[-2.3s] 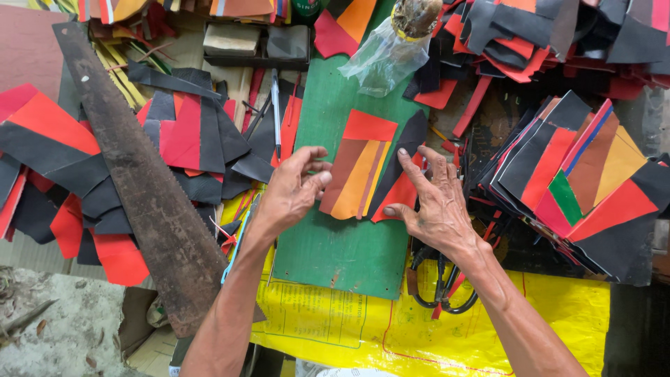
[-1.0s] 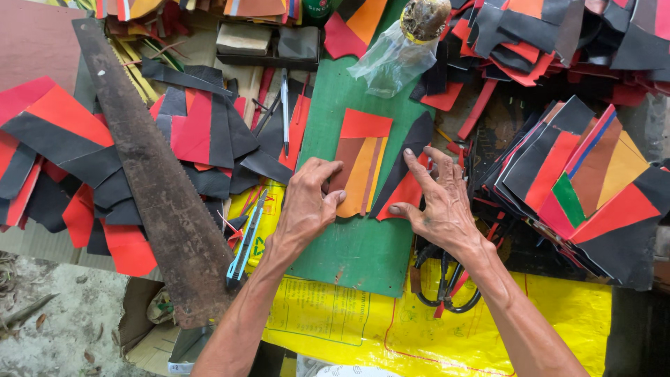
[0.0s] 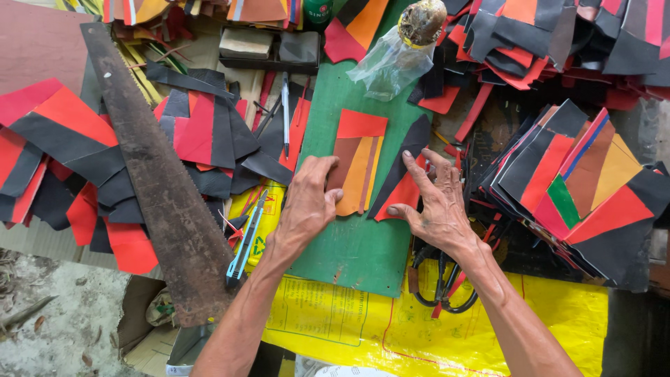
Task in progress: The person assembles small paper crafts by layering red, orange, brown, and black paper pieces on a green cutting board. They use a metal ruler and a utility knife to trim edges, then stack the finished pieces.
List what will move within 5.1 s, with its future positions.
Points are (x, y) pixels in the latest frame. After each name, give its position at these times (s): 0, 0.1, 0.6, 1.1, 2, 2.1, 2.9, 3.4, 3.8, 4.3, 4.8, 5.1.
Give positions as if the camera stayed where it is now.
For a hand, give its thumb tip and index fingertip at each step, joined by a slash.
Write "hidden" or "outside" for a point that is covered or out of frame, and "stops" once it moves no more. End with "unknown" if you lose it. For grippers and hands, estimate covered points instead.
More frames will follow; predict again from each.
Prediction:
left hand: (334, 189)/(334, 160) (321, 181)/(321, 153) (336, 216)/(307, 185) (349, 206)/(320, 186) (342, 202)/(327, 179) (344, 201)/(329, 177) (343, 211)/(324, 175) (344, 212)/(325, 177) (326, 199)/(313, 174) (338, 209)/(323, 167) (344, 189)/(324, 168) (336, 186)/(328, 172)

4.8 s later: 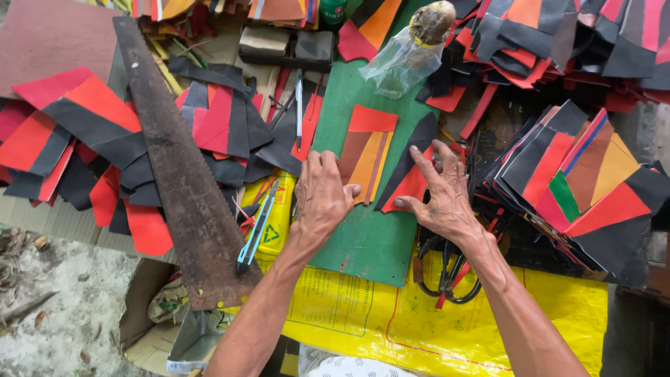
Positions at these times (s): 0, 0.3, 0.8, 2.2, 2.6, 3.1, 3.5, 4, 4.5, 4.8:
blue utility knife: (259, 224) (259, 224) (259, 224) (259, 224) (259, 224) (259, 224) (259, 224) (257, 224) (252, 232) (201, 267)
left hand: (351, 185)/(333, 164) (344, 182)/(337, 169) (349, 183)/(340, 167) (389, 213)/(396, 178) (348, 186)/(328, 160) (344, 191)/(330, 191) (328, 201)/(309, 190) (250, 228)/(242, 219) (248, 246)/(242, 237) (191, 270)/(198, 257)
right hand: (394, 205)/(413, 151) (395, 206)/(414, 151) (396, 206)/(415, 152) (417, 207)/(422, 155) (403, 203)/(414, 151) stops

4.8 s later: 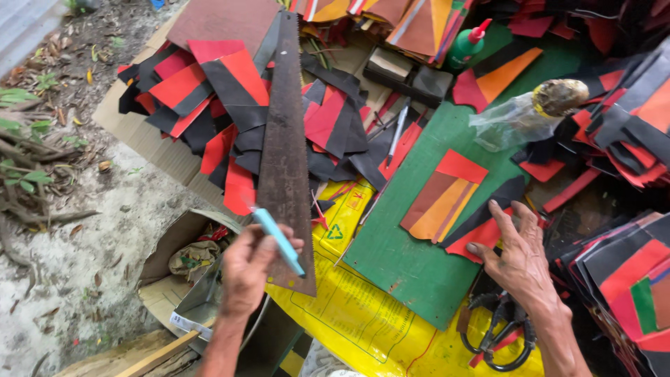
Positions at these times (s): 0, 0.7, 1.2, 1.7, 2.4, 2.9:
rusty saw blade: (284, 157) (274, 160) (224, 3) (252, 53) stops
blue utility knife: (277, 240) (197, 258) (158, 39) (168, 30) (307, 58) (307, 58)
left hand: (273, 239)/(278, 230) (226, 254)/(225, 253) (195, 45)/(185, 55) (177, 65)/(171, 65) (423, 244)/(433, 207) (437, 257)/(441, 220)

